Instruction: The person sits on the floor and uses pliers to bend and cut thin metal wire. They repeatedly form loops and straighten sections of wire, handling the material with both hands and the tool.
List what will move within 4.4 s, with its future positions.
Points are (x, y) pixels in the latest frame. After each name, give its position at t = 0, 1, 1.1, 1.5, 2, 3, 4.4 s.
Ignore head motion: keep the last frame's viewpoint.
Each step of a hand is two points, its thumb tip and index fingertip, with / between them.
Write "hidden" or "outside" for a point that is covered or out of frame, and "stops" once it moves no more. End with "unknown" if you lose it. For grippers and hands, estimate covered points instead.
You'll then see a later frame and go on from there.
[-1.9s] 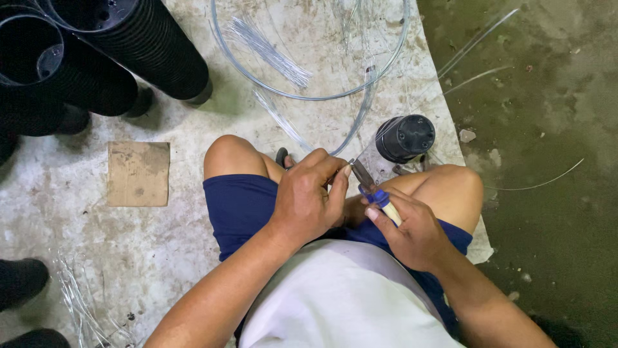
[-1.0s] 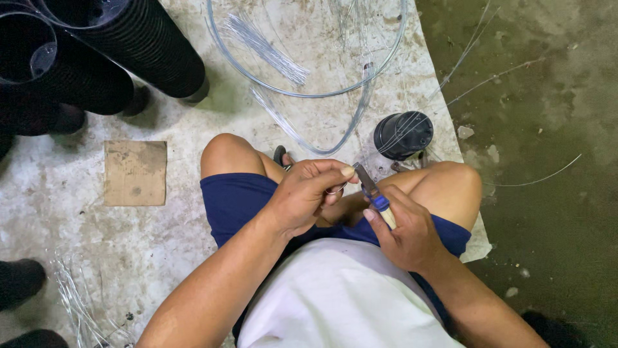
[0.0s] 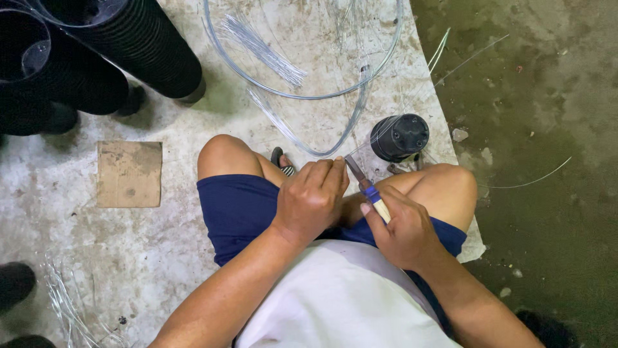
small bunch of thin wires: (409, 102) (417, 116) (403, 114) (406, 114) (416, 109) (419, 108) (397, 114)
left hand: (343, 173)/(341, 160) (348, 169)/(344, 166) (346, 169)/(342, 166) (344, 168)/(342, 166) (346, 165)/(349, 171) stops
right hand: (366, 208)/(367, 197) (367, 209)/(366, 200) (364, 212)/(361, 202) (364, 208)/(363, 201) (368, 209)/(366, 202) (366, 213)/(362, 210) (373, 211)/(366, 207)

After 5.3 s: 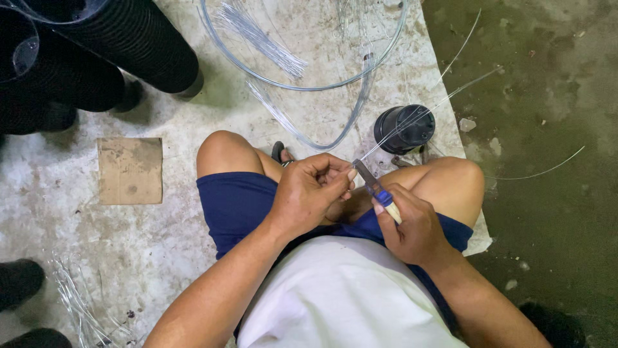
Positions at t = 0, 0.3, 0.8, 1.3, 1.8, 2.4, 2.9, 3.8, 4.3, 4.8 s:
pliers with blue and cream handles: (379, 192) (375, 188) (421, 117) (416, 121) stops
small bunch of thin wires: (423, 112) (399, 112) (335, 94) (336, 97) (348, 111) (332, 125) (310, 148) (305, 160) (295, 154) (364, 73)
left hand: (351, 175)/(353, 175) (344, 171)/(346, 170) (335, 166)/(340, 162) (339, 169)/(343, 165) (346, 180)/(353, 178) (344, 170)/(349, 163) (312, 146)/(323, 147) (302, 147)/(310, 148) (293, 139)/(301, 141) (251, 166)/(215, 139)
right hand: (378, 205)/(378, 200) (378, 203)/(377, 194) (412, 131)/(426, 127) (386, 141)/(386, 135) (360, 181)/(356, 185) (358, 197)/(354, 203) (357, 212)/(359, 214) (349, 212)/(346, 208) (350, 206)/(350, 205) (368, 123)/(365, 125)

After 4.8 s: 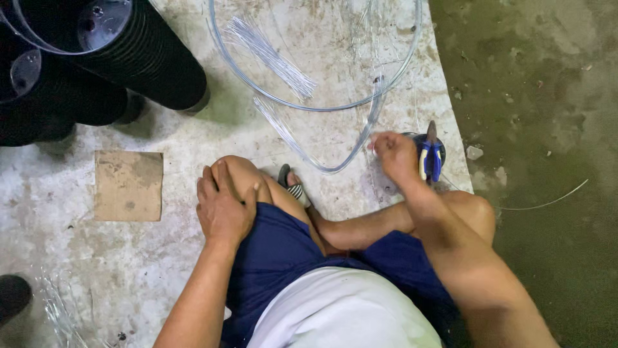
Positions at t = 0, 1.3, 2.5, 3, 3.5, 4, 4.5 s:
small bunch of thin wires: hidden (341, 160) (318, 213) (322, 239) (315, 244) (322, 223) (364, 218)
left hand: (256, 185)/(219, 156) (246, 170)/(214, 151) (241, 164)/(236, 149) (263, 161)/(267, 145) (275, 139)/(286, 131) (314, 142)/(320, 132) (370, 189)/(371, 176)
right hand: (377, 139)/(373, 141) (337, 163)/(340, 160) (380, 207)/(387, 185) (388, 201)/(383, 182) (367, 228)/(361, 213) (346, 226)/(341, 216) (387, 180)/(401, 162)

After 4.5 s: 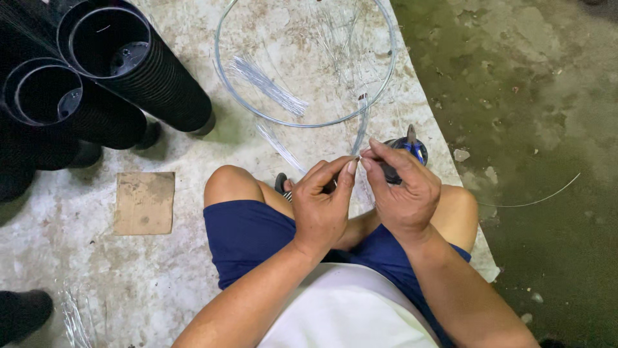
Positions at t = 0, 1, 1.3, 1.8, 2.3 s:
small bunch of thin wires: (351, 193) (331, 204) (336, 225) (333, 211) (314, 208)
left hand: (353, 167)/(354, 158) (330, 152)/(337, 146) (304, 140)/(315, 136) (294, 142)/(306, 141) (202, 180)/(213, 188)
right hand: (366, 159)/(374, 140) (355, 174)/(358, 146) (328, 203)/(322, 193) (330, 204)/(326, 204) (380, 225)/(384, 218)

